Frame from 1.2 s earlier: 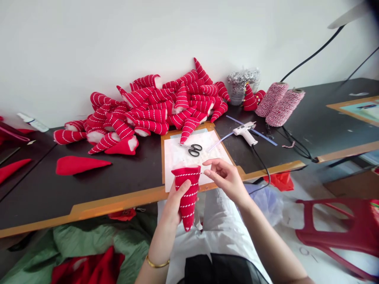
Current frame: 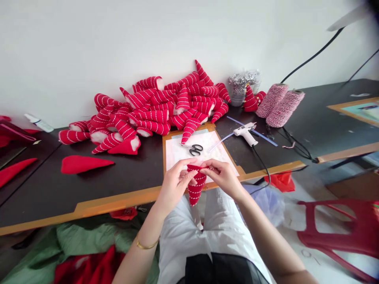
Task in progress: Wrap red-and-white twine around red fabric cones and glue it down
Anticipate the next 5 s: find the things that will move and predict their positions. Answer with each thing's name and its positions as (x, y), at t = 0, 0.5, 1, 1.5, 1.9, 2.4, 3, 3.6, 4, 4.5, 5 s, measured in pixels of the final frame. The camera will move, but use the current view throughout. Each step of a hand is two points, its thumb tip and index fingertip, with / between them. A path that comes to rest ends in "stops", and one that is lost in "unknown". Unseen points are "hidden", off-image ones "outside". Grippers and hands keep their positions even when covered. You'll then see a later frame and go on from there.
red fabric cone wrapped in twine: (196, 184) (197, 181) (199, 183) (199, 185) (199, 184) (198, 184) (191, 182) (187, 182) stops
black-handled scissors: (194, 149) (194, 149) (194, 149) (194, 149) (194, 149) (194, 149) (194, 149) (209, 173) (205, 183) (205, 175) (201, 156)
red-and-white twine strand: (200, 168) (202, 164) (204, 165) (204, 166) (203, 167) (202, 168) (218, 181) (202, 169) (203, 173) (214, 183) (227, 195)
left hand: (197, 172)/(197, 162) (201, 165)/(202, 159) (204, 167)/(212, 160) (203, 168)/(207, 168) (203, 171)/(204, 168) (203, 170)/(201, 169) (190, 169)/(187, 168) (182, 170)/(179, 169) (186, 170)/(183, 170) (185, 171)/(183, 171) (182, 169)/(177, 168)
right hand: (199, 169)/(200, 171) (204, 164)/(204, 166) (208, 165)/(208, 168) (207, 166)/(206, 168) (204, 166)/(205, 168) (203, 167)/(204, 168) (200, 148)/(198, 148) (209, 172)/(213, 186) (204, 180)/(208, 197) (201, 173)/(208, 186) (222, 145)/(219, 143)

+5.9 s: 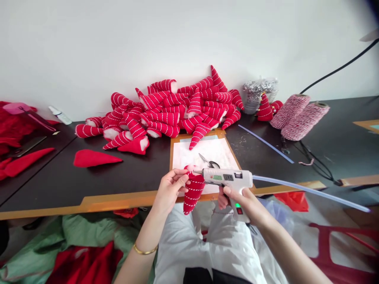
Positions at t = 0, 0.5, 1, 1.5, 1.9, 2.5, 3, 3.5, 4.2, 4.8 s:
white hot glue gun: (230, 181) (229, 182) (229, 182) (232, 186) (228, 189) (224, 185) (231, 186) (228, 186) (223, 186) (223, 182)
left hand: (190, 176)/(187, 174) (190, 176)/(187, 175) (191, 176)/(187, 175) (192, 177)/(187, 176) (192, 176)/(186, 176) (190, 176)/(185, 175) (191, 175)/(187, 175) (192, 176)/(188, 175) (193, 164)/(193, 168) (195, 165)/(196, 169)
right hand: (223, 187)/(223, 206) (221, 188)/(226, 208) (221, 189)/(229, 209) (220, 194)/(225, 214) (215, 196)/(219, 211) (216, 194)/(219, 199) (219, 193)/(222, 207) (217, 195)/(219, 209) (213, 190)/(213, 199) (214, 188)/(213, 197)

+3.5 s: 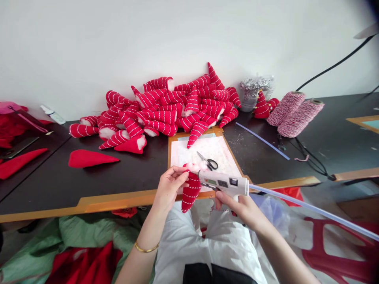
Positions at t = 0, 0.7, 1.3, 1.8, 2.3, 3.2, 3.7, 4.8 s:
red fabric cone wrapped in twine: (191, 189) (194, 187) (195, 188) (196, 188) (196, 188) (197, 188) (203, 191) (198, 168)
white hot glue gun: (226, 184) (221, 183) (222, 180) (223, 180) (222, 181) (229, 181) (225, 160) (238, 166)
left hand: (190, 174)/(186, 173) (191, 163)/(191, 167) (194, 163)/(194, 167) (194, 162)/(195, 167) (194, 162)/(195, 167) (197, 164)/(196, 167) (204, 172)/(203, 172) (204, 178)/(214, 171)
right hand: (216, 193)/(218, 206) (211, 188)/(212, 197) (213, 185)/(212, 194) (213, 185)/(214, 197) (212, 184)/(215, 198) (217, 184)/(218, 195) (209, 166)/(212, 166) (229, 167)/(226, 176)

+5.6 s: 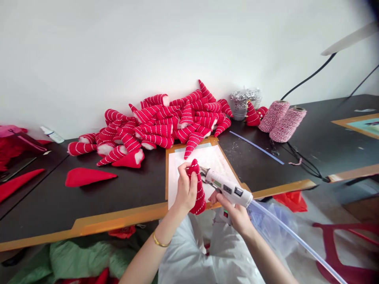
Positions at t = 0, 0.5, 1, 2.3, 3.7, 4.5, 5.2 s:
red fabric cone wrapped in twine: (197, 190) (198, 192) (198, 196) (195, 197) (198, 200) (199, 201) (174, 139)
white hot glue gun: (229, 189) (227, 190) (227, 190) (225, 190) (220, 164) (220, 164) (241, 176)
left hand: (193, 172)/(193, 167) (196, 172)/(194, 170) (195, 170)/(196, 171) (194, 169)/(194, 172) (203, 177)/(192, 177) (202, 177)/(203, 180) unknown
right hand: (216, 194)/(213, 202) (214, 195)/(212, 202) (215, 195)/(212, 202) (213, 195)/(214, 202) (204, 171)/(207, 171) (207, 171)/(209, 171) (232, 179)/(229, 182)

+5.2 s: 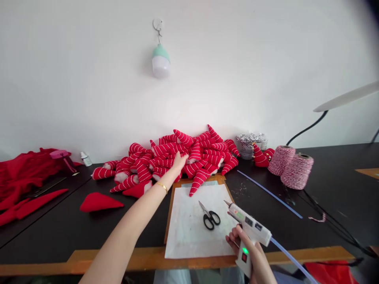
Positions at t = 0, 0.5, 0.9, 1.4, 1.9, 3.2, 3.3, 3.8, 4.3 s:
red fabric cone wrapped in twine: (183, 178) (179, 155) stops
white hot glue gun: (249, 226) (232, 232) (257, 238) (237, 241) (237, 248) (223, 247) (220, 244) (217, 241) (217, 240)
plain red fabric cone: (99, 203) (99, 203) (99, 203) (131, 206) (190, 230) (190, 232) (191, 233) stops
right hand: (237, 228)/(236, 233) (219, 233)/(221, 238) (244, 246)/(246, 244) (226, 247)/(228, 253) (223, 252)/(224, 264) (208, 251)/(209, 252) (205, 248)/(207, 249) (203, 245)/(208, 251) (203, 244)/(209, 251)

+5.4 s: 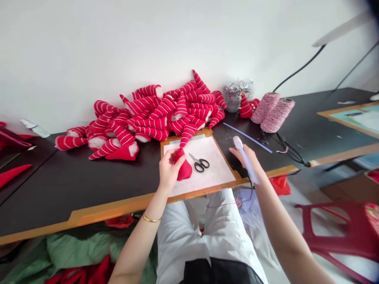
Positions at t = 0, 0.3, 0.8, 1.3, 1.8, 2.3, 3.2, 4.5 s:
red-and-white twine strand: (223, 205) (223, 205) (230, 207) (211, 218) (176, 238) (175, 231) (190, 211) (187, 202)
left hand: (186, 156)/(181, 151) (185, 157)/(176, 148) (184, 167)/(171, 153) (201, 212)/(204, 219) (153, 207)/(157, 226) (173, 185)/(176, 203) (185, 181)/(185, 186) (177, 153)/(176, 155)
right hand: (231, 152)/(234, 152) (245, 150)/(245, 148) (213, 211)/(210, 210) unknown

